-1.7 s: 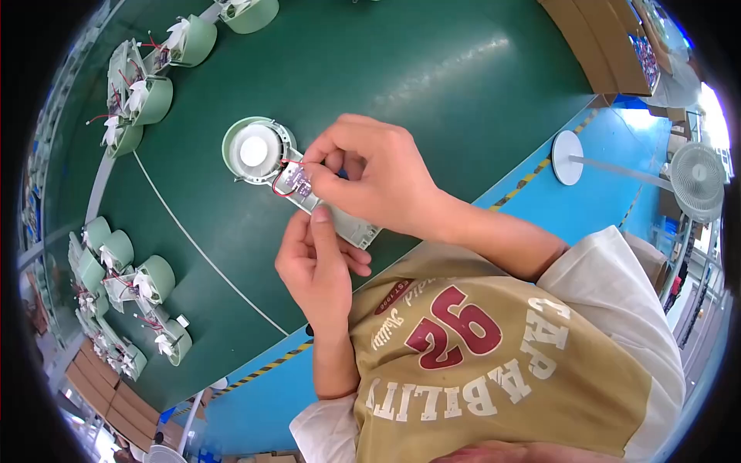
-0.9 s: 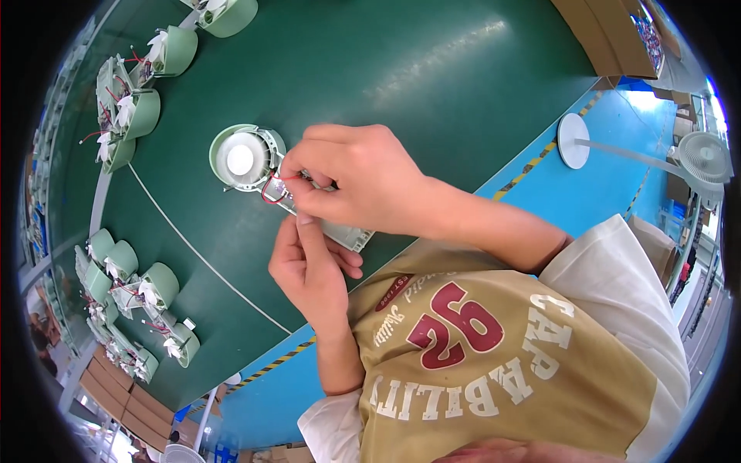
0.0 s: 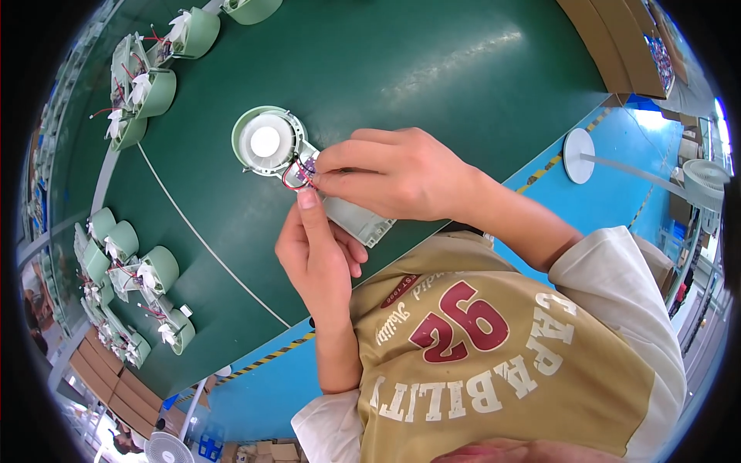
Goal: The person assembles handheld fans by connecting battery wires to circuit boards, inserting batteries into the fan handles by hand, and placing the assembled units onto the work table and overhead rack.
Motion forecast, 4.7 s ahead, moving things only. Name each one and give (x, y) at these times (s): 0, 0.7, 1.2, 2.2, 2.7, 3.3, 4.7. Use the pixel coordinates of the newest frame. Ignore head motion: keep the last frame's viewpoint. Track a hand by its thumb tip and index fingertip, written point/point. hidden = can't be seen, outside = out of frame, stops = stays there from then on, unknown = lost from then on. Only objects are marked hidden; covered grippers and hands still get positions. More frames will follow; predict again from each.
mint green handheld fan housing: (304, 171) (303, 173) (304, 180) (303, 191) (295, 195) (287, 195) (231, 154)
blue battery with red wires: hidden hidden hidden (393, 215) (387, 220) (377, 222) (318, 171)
left hand: (298, 190)/(340, 205) (291, 181)/(337, 206) (307, 175)/(341, 198) (301, 194)/(331, 190) (287, 201)/(315, 200) (280, 200)/(313, 203) (224, 158)/(256, 157)
right hand: (342, 185)/(326, 182) (349, 193)/(328, 182) (353, 203)/(337, 189) (324, 184)/(313, 198) (329, 217)/(335, 224) (319, 207)/(310, 215) (260, 157)/(251, 171)

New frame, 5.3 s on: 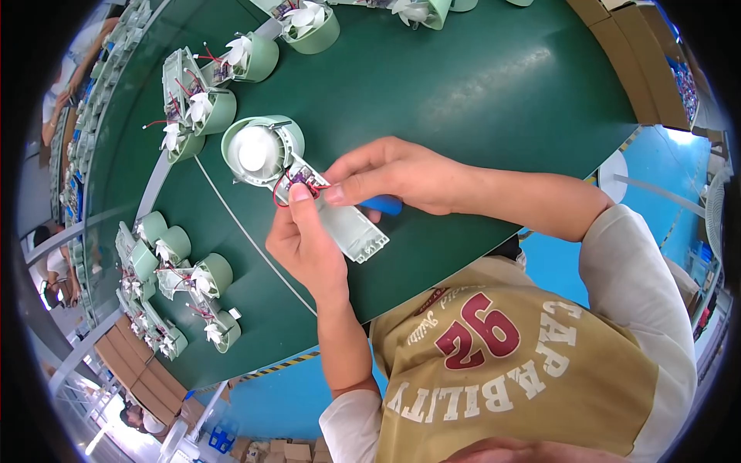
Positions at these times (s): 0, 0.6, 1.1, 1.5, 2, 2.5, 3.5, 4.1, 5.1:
mint green handheld fan housing: (298, 182) (299, 181) (303, 184) (301, 188) (300, 188) (300, 192) (302, 193) (347, 208) (348, 205)
blue battery with red wires: (380, 204) (381, 202) (384, 203) (384, 207) (384, 205) (384, 207) hidden (412, 190) (394, 205)
left hand: (293, 188)/(320, 184) (296, 184)/(323, 183) (299, 187)/(329, 185) (298, 192)/(325, 188) (300, 192)/(327, 189) (298, 195)/(325, 189) (299, 199)/(324, 191) (364, 238)/(355, 224) (398, 360)/(400, 360)
right hand: (330, 195)/(319, 202) (333, 191)/(321, 198) (335, 192)/(322, 201) (333, 197)/(322, 203) (333, 197)/(322, 205) (332, 199)/(320, 205) (342, 198)/(333, 184) (399, 204)/(383, 184) (383, 218)/(370, 204)

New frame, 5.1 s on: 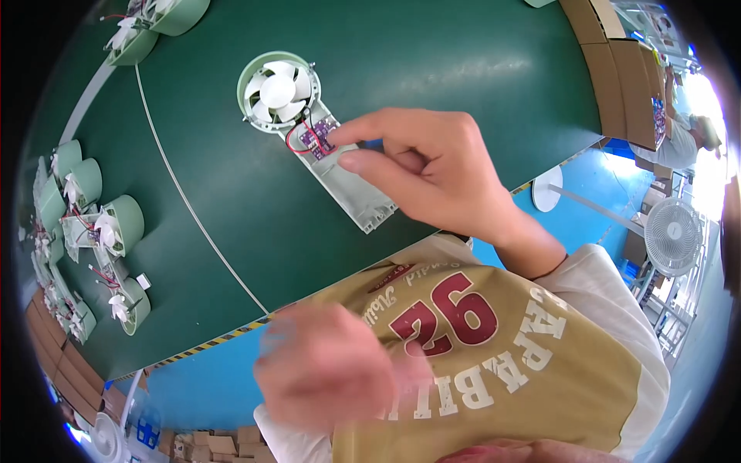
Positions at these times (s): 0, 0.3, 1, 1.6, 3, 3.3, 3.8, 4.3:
mint green handheld fan housing: (315, 135) (312, 140) (311, 143) (317, 148) (320, 146) (321, 151) (335, 158) (334, 159)
blue battery with red wires: (373, 145) (373, 145) (373, 145) (373, 145) (373, 145) (373, 145) (413, 174) (397, 192)
left hand: (381, 344)/(388, 344) (330, 190)/(293, 165) (332, 178)/(285, 153) (335, 184)/(299, 155) (320, 186)/(327, 156) (324, 184)/(327, 160) (351, 192)/(352, 164) (343, 195)/(348, 166)
right hand: (356, 159)/(342, 139) (328, 144)/(328, 122) (343, 157)/(329, 147) (349, 164)/(342, 156) (358, 163)/(334, 146) (391, 149)/(372, 115) (419, 198)/(410, 165) (405, 215)/(397, 176)

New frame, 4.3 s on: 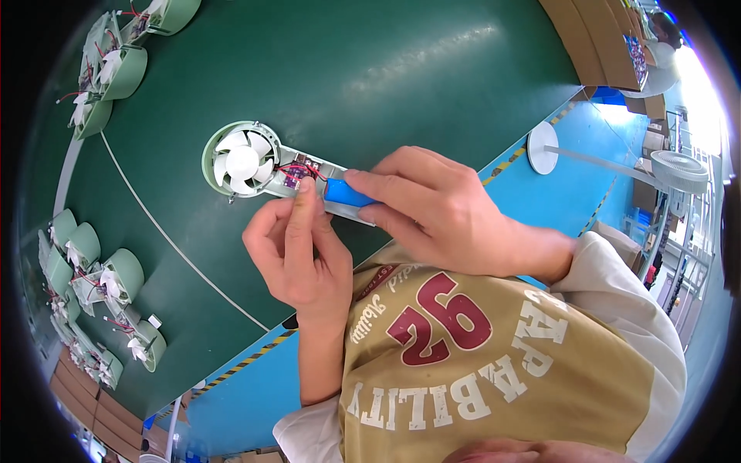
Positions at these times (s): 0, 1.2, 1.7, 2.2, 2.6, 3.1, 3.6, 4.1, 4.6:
mint green handheld fan housing: (292, 174) (293, 170) (292, 169) (294, 168) (304, 183) (302, 196) (309, 212) (146, 140) hidden
blue battery with red wires: (351, 194) (346, 189) (351, 177) (350, 182) (359, 216) (351, 240) (357, 257) (210, 208) hidden
left hand: (311, 205)/(306, 178) (314, 201)/(308, 175) (320, 193)/(313, 168) (316, 200)/(304, 186) (331, 202)/(331, 198) (336, 231)/(325, 210) (346, 249)/(341, 230) (177, 180)/(183, 172) unknown
right hand: (373, 214)/(352, 178) (366, 209)/(357, 179) (369, 185)/(364, 163) (347, 175)/(344, 137) (344, 196)/(339, 176) (335, 203)/(337, 201) (312, 208)/(341, 214) (345, 139)/(335, 151) (394, 153)/(404, 150)

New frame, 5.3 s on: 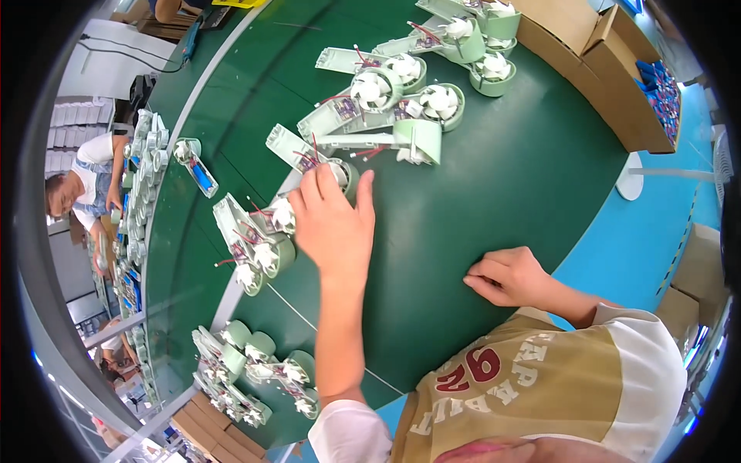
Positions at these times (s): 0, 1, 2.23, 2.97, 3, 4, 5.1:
mint green handheld fan housing: (308, 159) (401, 267) (401, 264) (406, 260) (405, 259) (401, 268) (396, 283)
left hand: (362, 177)/(328, 172) (392, 316)/(387, 314) (418, 294)/(412, 294) (450, 277)/(451, 283) (449, 277)/(450, 284) (433, 287)/(437, 298) (415, 310)/(396, 308)
right hand: (471, 280)/(478, 278) (426, 265)/(426, 262) (412, 288)/(427, 289) (411, 274)/(422, 268) (411, 274)/(421, 268) (406, 277)/(400, 274) (419, 264)/(418, 265)

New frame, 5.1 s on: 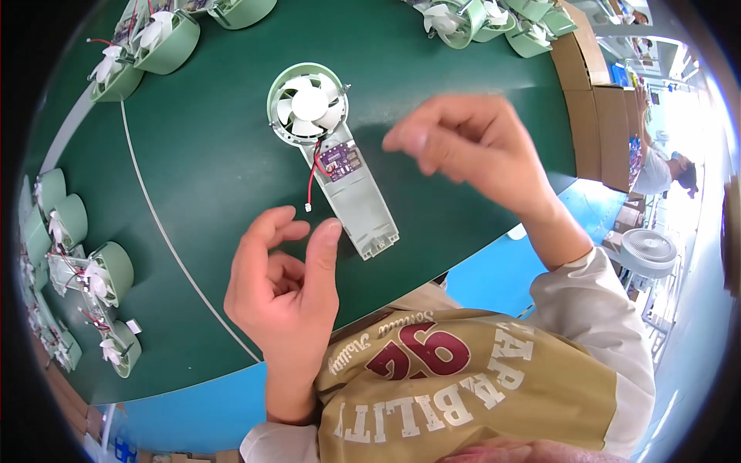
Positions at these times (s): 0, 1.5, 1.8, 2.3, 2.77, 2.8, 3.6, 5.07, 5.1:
mint green handheld fan housing: (335, 156) (332, 158) (332, 156) (333, 157) (337, 156) (337, 156) (342, 155) (317, 158) (317, 158)
left hand: (329, 225)/(298, 213) (347, 193)/(339, 183) (350, 197)/(335, 189) (355, 202)/(337, 205) (356, 206)/(350, 225) (356, 206)/(349, 225) (356, 202)/(349, 225) (331, 275)/(327, 279) (331, 275)/(330, 280)
right hand: (405, 132)/(385, 141) (356, 173)/(345, 181) (353, 168)/(341, 177) (364, 169)/(354, 167) (368, 150)/(356, 142) (368, 151)/(356, 143) (374, 156)/(369, 151) (611, 109)/(615, 105) (606, 108)/(610, 103)

